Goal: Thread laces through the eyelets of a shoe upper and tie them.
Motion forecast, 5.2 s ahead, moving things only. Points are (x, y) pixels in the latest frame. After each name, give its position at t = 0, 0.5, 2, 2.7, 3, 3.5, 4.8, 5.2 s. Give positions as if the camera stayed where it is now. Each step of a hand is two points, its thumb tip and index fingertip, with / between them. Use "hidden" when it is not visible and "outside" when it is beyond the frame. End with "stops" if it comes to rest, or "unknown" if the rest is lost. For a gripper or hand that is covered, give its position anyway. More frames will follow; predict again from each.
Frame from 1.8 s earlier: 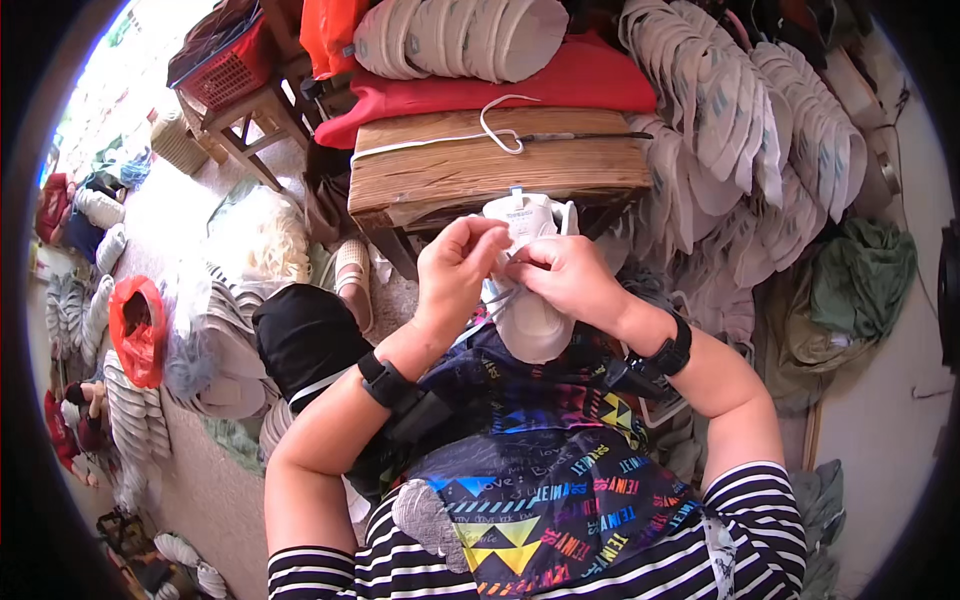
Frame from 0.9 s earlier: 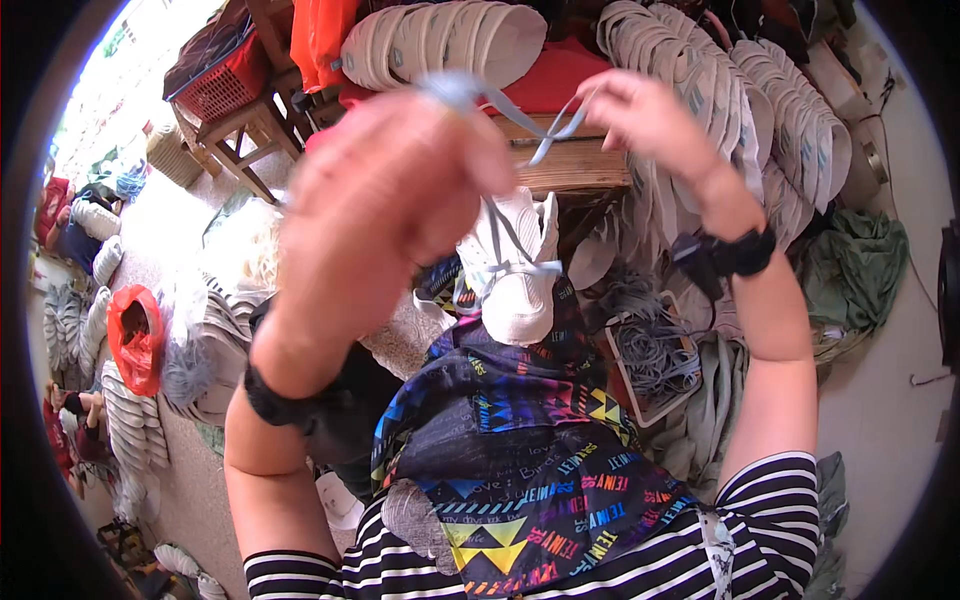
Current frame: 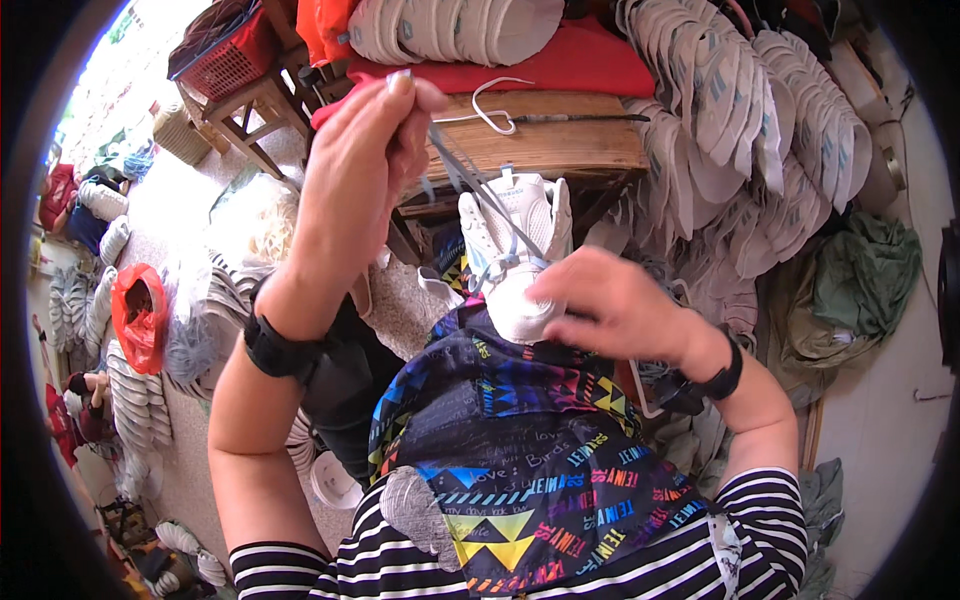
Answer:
blue-gray shoelace: (483, 198) (475, 196) (500, 239) (508, 234) (515, 234) (498, 202) (516, 243) (518, 241)
left hand: (396, 80)/(440, 103) (369, 37)/(394, 60) (493, 245)/(488, 229) (495, 256)/(492, 242) (508, 264)/(500, 251) (525, 258)/(518, 245) (501, 269)/(497, 254) (506, 260)/(500, 248)
right hand: (559, 327)/(536, 292) (540, 364)/(524, 337) (526, 284)/(526, 271) (520, 280)/(527, 272) (528, 285)/(531, 269) (543, 278)/(548, 269) (522, 285)/(531, 279) (522, 282)/(525, 273)

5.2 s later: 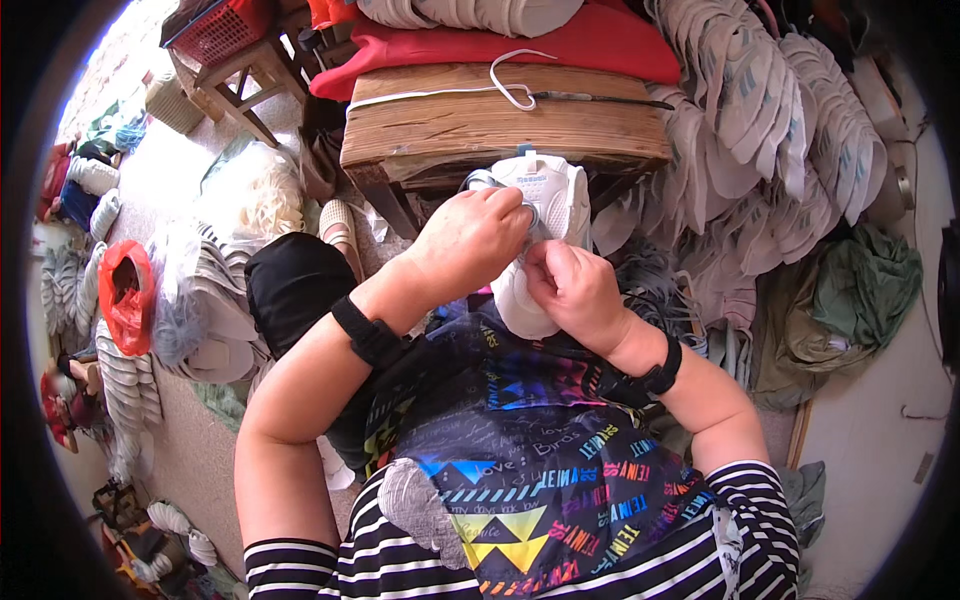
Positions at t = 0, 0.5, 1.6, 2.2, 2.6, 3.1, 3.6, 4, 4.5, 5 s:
blue-gray shoelace: (533, 225) (516, 238) (514, 234) (470, 166) (491, 183) (538, 245) (551, 250) (538, 252) stops
left hand: (518, 243)/(513, 231) (507, 196)/(488, 205) (496, 130)/(515, 167) unknown
right hand: (534, 268)/(538, 259) (553, 259)/(559, 242) (554, 288)/(558, 273) (536, 286)/(542, 248) (641, 81)/(590, 73) (834, 99)/(820, 83) (876, 203)/(872, 193) (582, 236)/(575, 231) (578, 248)/(579, 253) (571, 256)/(582, 252)

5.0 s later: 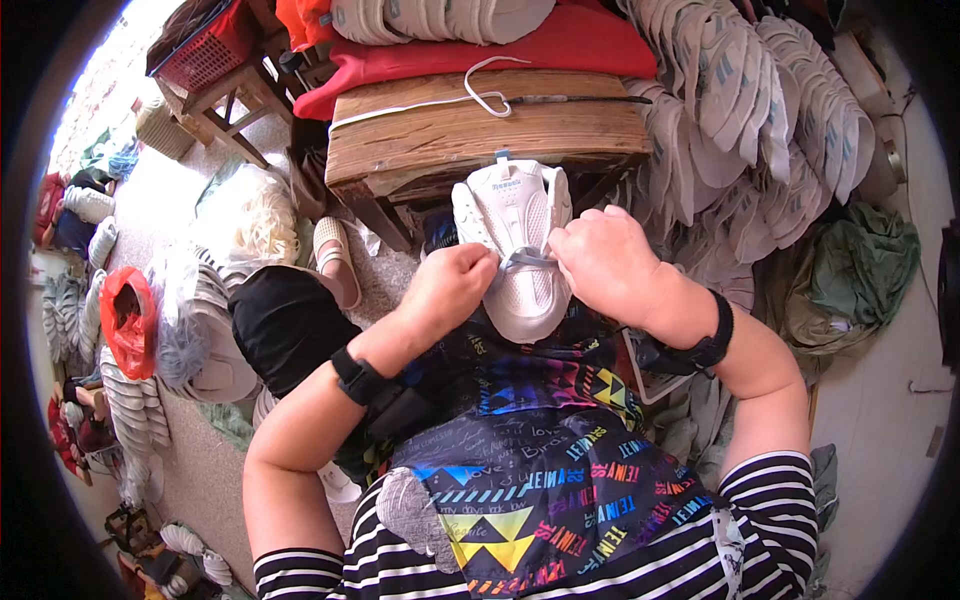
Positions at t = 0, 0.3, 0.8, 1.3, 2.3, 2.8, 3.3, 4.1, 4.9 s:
blue-gray shoelace: (525, 259) (524, 260) (523, 260) (514, 247) (651, 241) (486, 224) (481, 232) (506, 238) (512, 224)
left hand: (492, 257)/(492, 277) (478, 265)/(491, 240) (497, 253)/(489, 250) (515, 180)/(519, 192) (592, 299)/(587, 331) (453, 196)/(465, 235) (485, 281)/(472, 272) (444, 65)/(432, 144) (255, 131)/(272, 126)
right hand: (559, 258)/(569, 253) (564, 242)/(548, 220) (544, 249)/(553, 238) (552, 249)/(552, 254) unknown

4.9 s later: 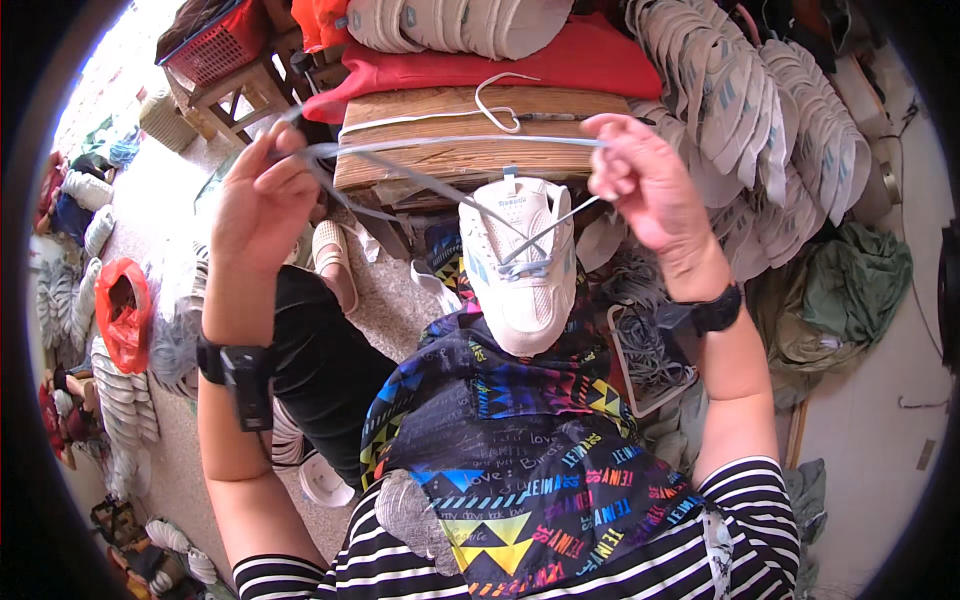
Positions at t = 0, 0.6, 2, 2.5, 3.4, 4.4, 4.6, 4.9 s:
blue-gray shoelace: (518, 240) (539, 242) (527, 262) (528, 263) (523, 261) (555, 208) (610, 216) (525, 252)
left hand: (264, 132)/(281, 129) (183, 241)/(182, 232) (480, 259)/(479, 261) (484, 259)/(477, 262) (478, 261)/(486, 241) (530, 171)/(556, 195) (583, 246)/(580, 288) (496, 117)/(512, 195)
right hand: (608, 136)/(587, 132) (689, 157)/(676, 152) (567, 250)/(568, 253) (566, 242)/(571, 234) (568, 249)/(564, 233) (727, 58)/(692, 93) unknown

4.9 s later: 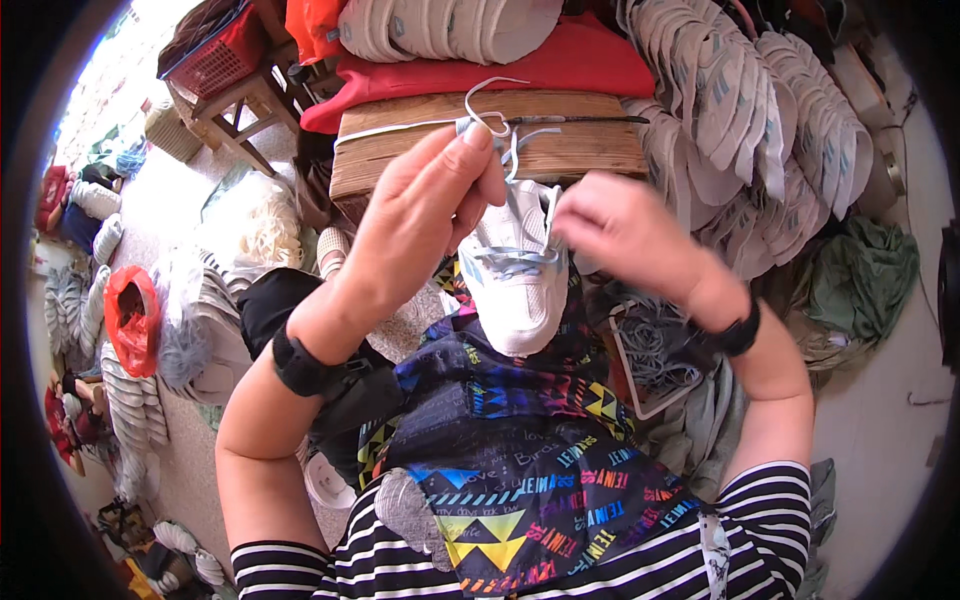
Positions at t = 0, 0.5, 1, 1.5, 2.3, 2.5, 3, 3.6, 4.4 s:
blue-gray shoelace: (510, 255) (504, 240) (503, 253) (487, 246) (516, 242) (516, 245) (518, 251) (529, 245) (512, 256)
left hand: (469, 124)/(490, 199) (462, 170)/(474, 210) (486, 274)/(488, 263) (375, 76)/(392, 177) (360, 181)/(375, 185) (490, 267)/(485, 252) (478, 267)/(462, 259) (176, 248)/(172, 253) (450, 238)/(463, 239)
right hand: (570, 224)/(568, 209) (539, 269)/(546, 263) (551, 274)/(553, 269) (527, 370)/(511, 343) (734, 74)/(711, 60) (739, 89)/(721, 76) (770, 111)/(753, 98) (859, 147)/(853, 134) (562, 246)/(568, 247)

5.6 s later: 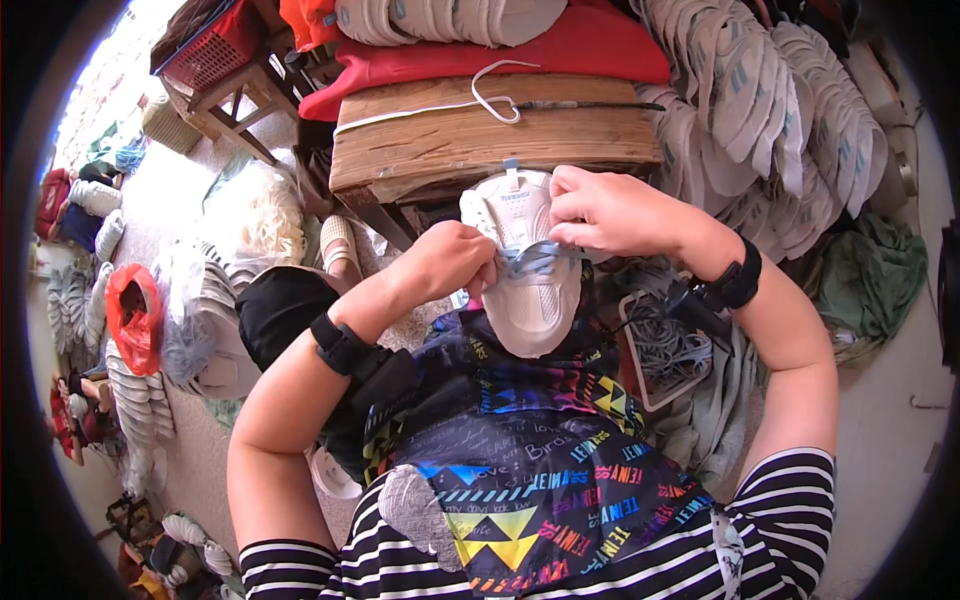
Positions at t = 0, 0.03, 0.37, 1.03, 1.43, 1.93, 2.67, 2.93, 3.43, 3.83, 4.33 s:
blue-gray shoelace: (528, 258) (527, 259) (525, 259) (516, 262) (504, 260) (493, 265) (482, 257) (511, 257) (516, 257) (525, 247) (531, 251)
left hand: (489, 249)/(487, 277) (489, 248)/(486, 275) (475, 242)/(470, 217) (493, 245)/(481, 242) (435, 171)/(463, 185) (417, 223)/(435, 238) (396, 203)/(414, 200) (471, 264)/(469, 264) (483, 244)/(477, 240) (505, 235)/(496, 232) (514, 230)/(506, 226)
right hand: (567, 240)/(566, 226) (564, 240)/(564, 226) (542, 222)/(550, 222) (522, 226)/(530, 226) (548, 211)/(542, 202) (536, 233)/(530, 224) (507, 227)/(500, 211) (496, 195)/(493, 177) (450, 143)/(450, 141) (383, 104)/(395, 86) (553, 224)/(558, 208)

